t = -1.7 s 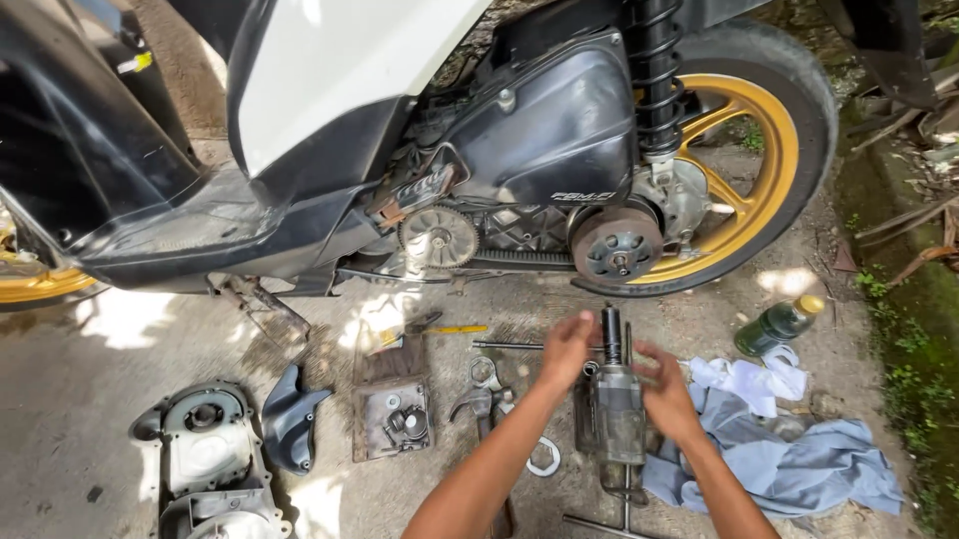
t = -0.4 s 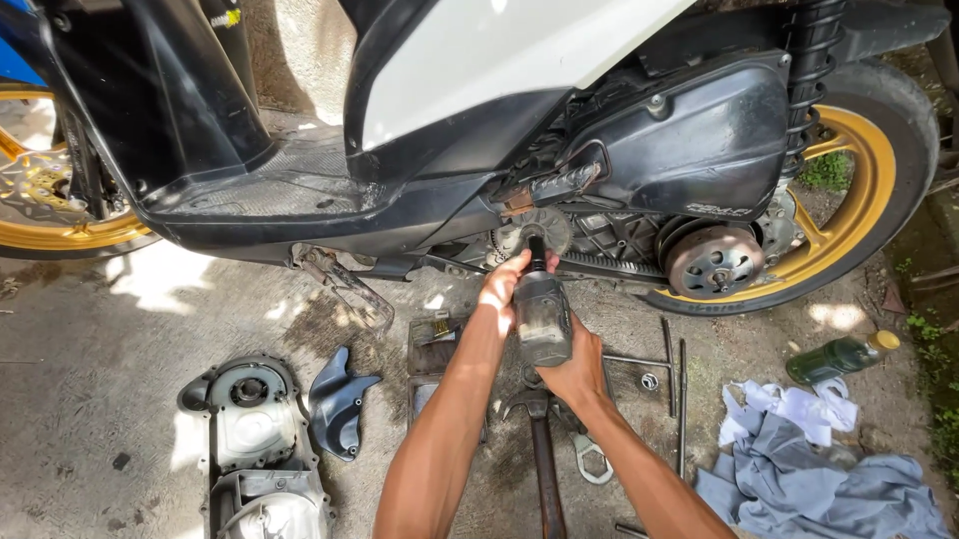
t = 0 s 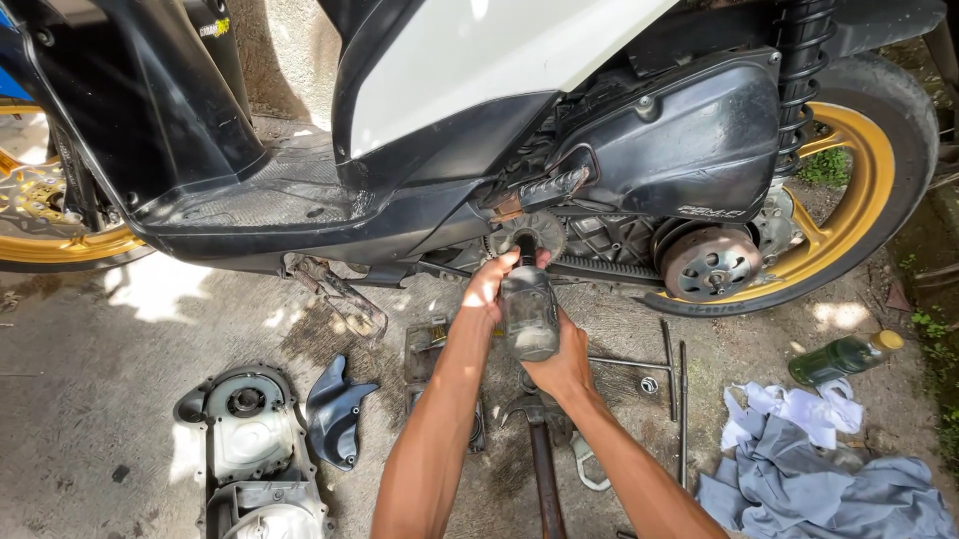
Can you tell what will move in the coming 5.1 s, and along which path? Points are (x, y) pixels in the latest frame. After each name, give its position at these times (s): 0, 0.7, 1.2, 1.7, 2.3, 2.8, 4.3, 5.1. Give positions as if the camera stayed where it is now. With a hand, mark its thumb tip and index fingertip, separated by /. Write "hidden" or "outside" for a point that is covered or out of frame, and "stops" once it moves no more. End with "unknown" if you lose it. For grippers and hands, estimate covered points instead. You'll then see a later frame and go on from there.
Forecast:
cordless impact wrench: (529, 311) (531, 307) (525, 314) (527, 315) (533, 314) (525, 309) (630, 357) (649, 392)
left hand: (517, 248)/(536, 253) (517, 251)/(532, 259) (497, 258)/(496, 273) (505, 252)/(506, 270) (513, 260)/(521, 276) (512, 256)/(515, 272) (516, 249)/(529, 247) (514, 243)/(534, 253)
right hand: (520, 342)/(532, 323) (526, 334)/(537, 327) (524, 339)/(538, 333) (526, 342)/(546, 325) (530, 339)/(543, 334) (519, 338)/(534, 331) (627, 357)/(622, 353) (608, 393)/(614, 395)

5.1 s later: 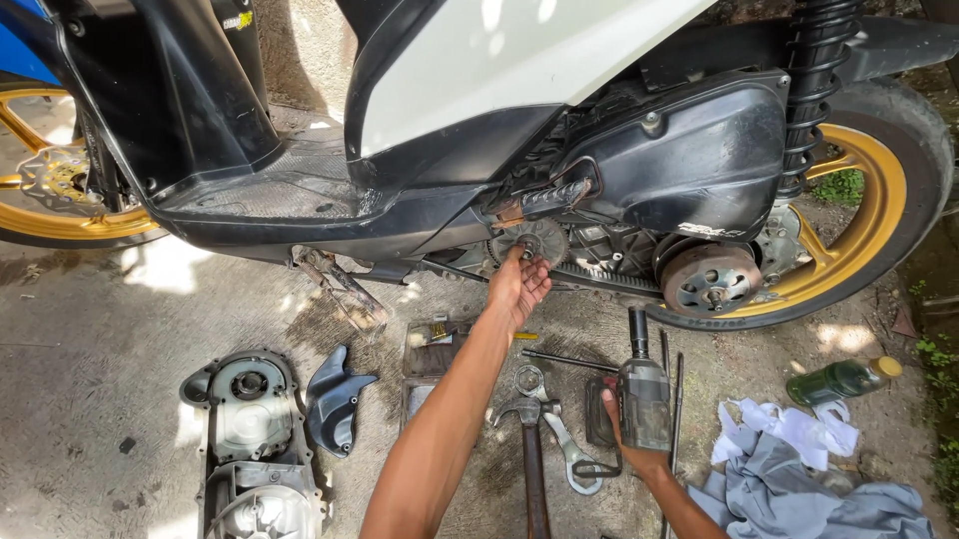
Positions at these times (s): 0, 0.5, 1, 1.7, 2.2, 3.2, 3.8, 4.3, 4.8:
small metal nut: (526, 256) (441, 353) hidden hidden hidden hidden hidden hidden hidden
round metal washer: hidden (531, 241) (531, 241) (530, 246) (529, 250) (461, 351) hidden hidden hidden
left hand: (520, 246)/(538, 257) (443, 380)/(443, 364) (482, 287)/(486, 279) (525, 270)/(512, 245) (522, 262)/(519, 244) (449, 349)/(444, 340) (466, 313)/(463, 312) (497, 265)/(490, 245) (497, 264)/(493, 247)
right hand: (602, 399)/(608, 401) (618, 492)/(645, 488) (526, 299)/(529, 279) (543, 263)/(547, 246) (533, 255)/(544, 248) (462, 354)/(466, 346) (510, 299)/(511, 307) (552, 250)/(562, 243) (546, 249)/(557, 244)

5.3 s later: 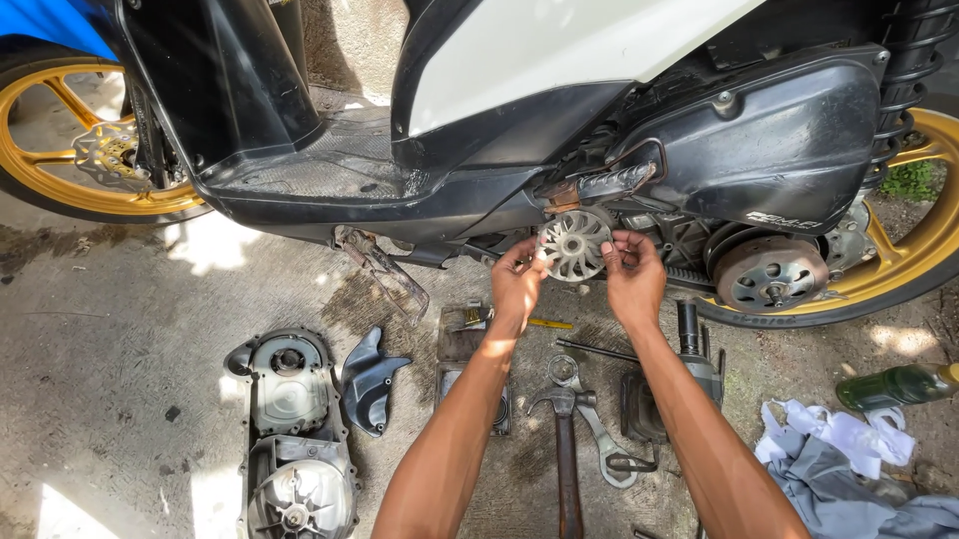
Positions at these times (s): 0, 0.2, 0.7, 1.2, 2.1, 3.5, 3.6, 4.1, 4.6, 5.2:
finned metal fan plate: (574, 246) (561, 275) (492, 344) (477, 336) (476, 342) (463, 346) (463, 346) (463, 346) (463, 346) (472, 342)
toothed metal pulley disc: hidden (570, 233) (570, 233) (570, 233) (570, 233) (570, 233) (570, 233) (572, 241) (562, 265) (513, 318)
small dirty paintbrush: (475, 314) (475, 314) (475, 314) (475, 314) (488, 280) (547, 317) stops
left hand: (540, 256)/(535, 238) (528, 288)/(527, 268) (452, 340)/(451, 329) (447, 345)/(447, 342) (470, 337)/(465, 325) (520, 258)/(519, 252) (529, 254)/(522, 239) (539, 251)/(531, 241) (536, 263)/(530, 250) (473, 370)/(476, 350)
right hand: (607, 245)/(615, 238) (592, 266)/(605, 253) (521, 345)/(525, 338) (506, 345)/(507, 347) (541, 314)/(542, 302) (590, 265)/(598, 276) (590, 248)/(615, 236) (596, 240)/(600, 236) (587, 258)/(589, 253) (532, 313)/(543, 318)

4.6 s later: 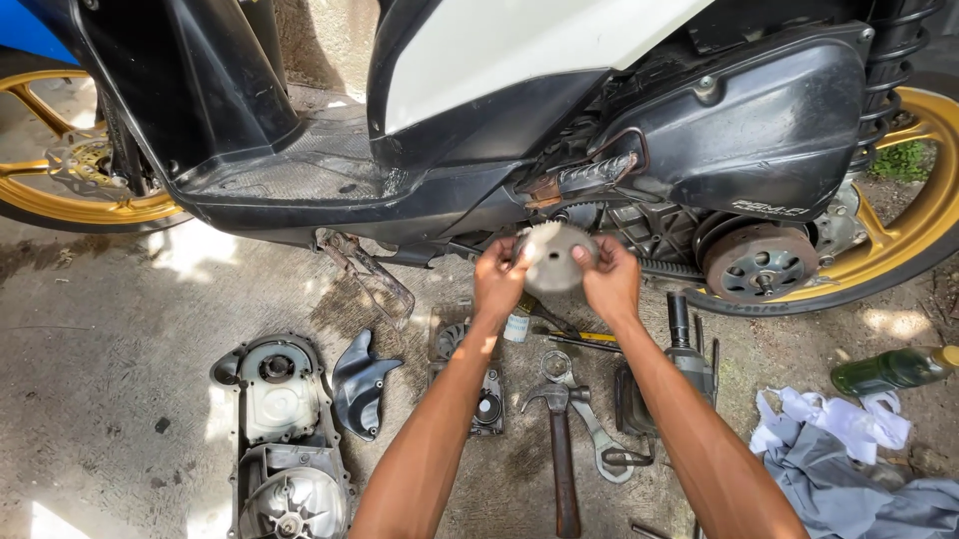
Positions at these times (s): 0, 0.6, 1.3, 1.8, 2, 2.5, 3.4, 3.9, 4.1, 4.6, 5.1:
finned metal fan plate: (453, 343) (467, 337) (434, 323) (468, 327) stops
toothed metal pulley disc: (554, 256) (507, 311) (472, 320) hidden hidden hidden hidden hidden hidden hidden hidden
black ribbed drive belt: (659, 268) (659, 268) (659, 268) (659, 268) (659, 268) (618, 253) (613, 264) (632, 267) (641, 264) stops
rusty round clutch assembly: (760, 264) (760, 264) (760, 264) (760, 264) (760, 264) (760, 264) (760, 264) (760, 264) (769, 268) (781, 264) (778, 262)
left hand: (528, 255)/(521, 241) (468, 365)/(471, 345) (438, 320)/(432, 320) (476, 344)/(467, 323) (501, 292)/(501, 292) (560, 236)/(546, 220) (556, 245)/(554, 227) (570, 260)/(553, 236) (628, 269)/(624, 244) (801, 260)/(745, 221) (775, 245)/(733, 230)
right hand: (579, 248)/(581, 243) (525, 306)/(537, 310) (494, 319)/(503, 322) (525, 320)/(519, 317) (550, 298)/(542, 293) (574, 309)/(563, 302) (651, 290)/(640, 280) (797, 297)/(792, 305) (842, 251)/(810, 277) (882, 224)/(797, 254) (857, 230)/(790, 253)

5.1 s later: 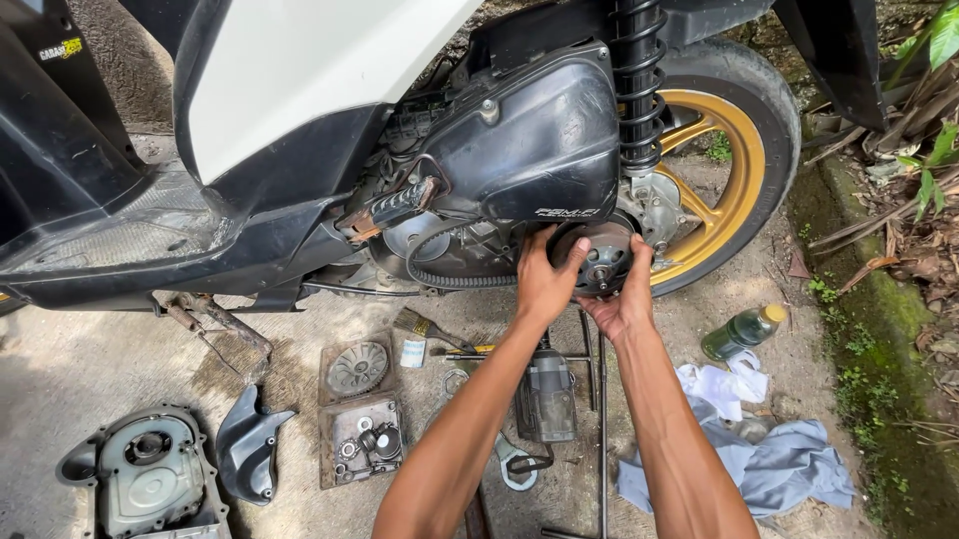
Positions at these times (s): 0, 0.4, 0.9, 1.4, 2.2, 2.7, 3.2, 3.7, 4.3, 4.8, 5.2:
cordless impact wrench: (548, 394) (548, 394) (548, 394) (548, 394) (548, 394) (548, 394) (548, 394) (548, 394) (548, 394) (544, 387) (645, 391)
left hand: (584, 244)/(557, 234) (598, 238)/(575, 233) (597, 242)/(573, 234) (593, 248)/(570, 236) (588, 254)/(567, 238) (582, 255)/(557, 243) (578, 258)/(557, 245) (577, 259)/(556, 246) (581, 257)/(563, 236) (547, 291)/(546, 291) (565, 272)/(554, 278)
right hand: (637, 223)/(609, 247) (652, 232)/(615, 256) (656, 229)/(614, 247) (645, 239)/(607, 250) (644, 237)/(604, 244) (635, 253)/(641, 247) (635, 258)/(636, 240) (635, 262)/(641, 243) (638, 287)/(643, 265) (537, 393)/(536, 386) (636, 391)/(629, 378)

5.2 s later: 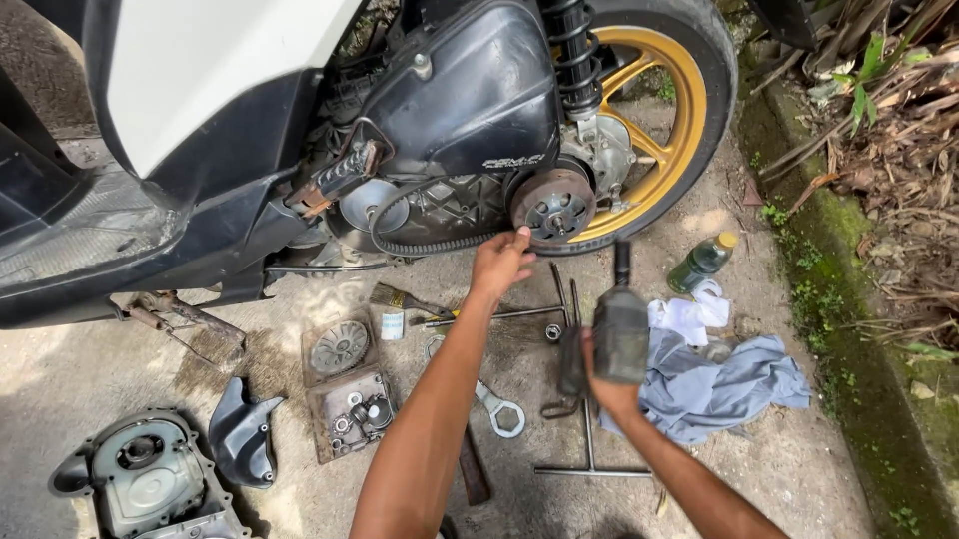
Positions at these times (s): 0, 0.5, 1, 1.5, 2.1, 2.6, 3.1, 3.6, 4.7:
cordless impact wrench: (619, 332) (675, 254) stops
left hand: (525, 230)/(518, 238) (525, 232)/(516, 237) (508, 193)/(531, 222) (520, 169)/(547, 211) (540, 166)/(543, 203) (539, 177)/(538, 214) (543, 179)/(538, 217) (543, 177)/(539, 217) (477, 207)/(490, 213)
right hand: (612, 334)/(604, 323) (637, 254)/(647, 262) (620, 263)/(646, 260) (627, 227)/(652, 214) (579, 152)/(576, 194) (581, 164)/(582, 192) (579, 161)/(582, 190) (583, 164)/(583, 192) (518, 197)/(572, 162)

